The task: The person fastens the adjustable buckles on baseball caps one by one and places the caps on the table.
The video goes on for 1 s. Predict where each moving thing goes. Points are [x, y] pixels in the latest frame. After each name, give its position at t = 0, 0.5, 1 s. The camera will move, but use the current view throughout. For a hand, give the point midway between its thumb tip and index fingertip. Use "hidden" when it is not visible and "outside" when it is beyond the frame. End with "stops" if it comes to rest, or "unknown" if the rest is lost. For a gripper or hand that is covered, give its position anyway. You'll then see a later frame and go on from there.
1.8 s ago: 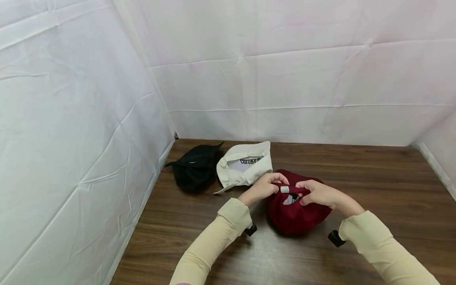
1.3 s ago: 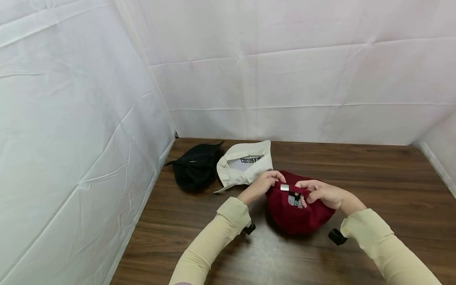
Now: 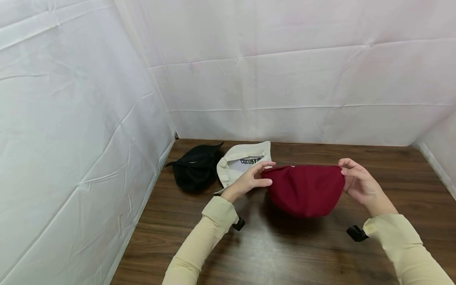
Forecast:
maroon Colorado baseball cap: [304, 189] [305, 184] [301, 180]

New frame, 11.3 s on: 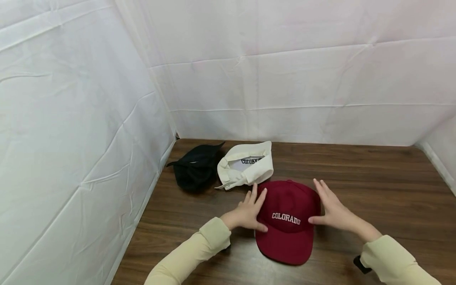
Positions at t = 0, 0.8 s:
maroon Colorado baseball cap: [287, 218] [291, 210]
left hand: [269, 205] [283, 217]
right hand: [309, 196] [296, 208]

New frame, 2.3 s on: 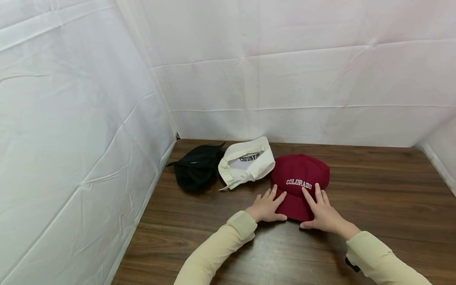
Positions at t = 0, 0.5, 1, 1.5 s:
maroon Colorado baseball cap: [299, 185] [299, 172] [297, 164] [297, 161]
left hand: [287, 202] [286, 190] [285, 182] [284, 180]
right hand: [301, 203] [301, 190] [301, 184] [301, 181]

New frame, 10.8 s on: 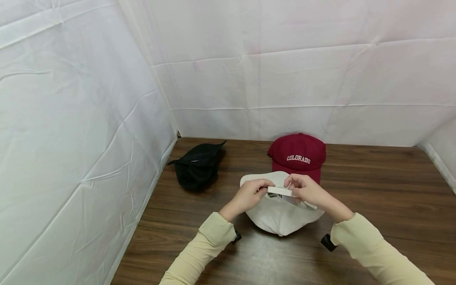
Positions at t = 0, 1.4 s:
right hand: [288, 188] [280, 195]

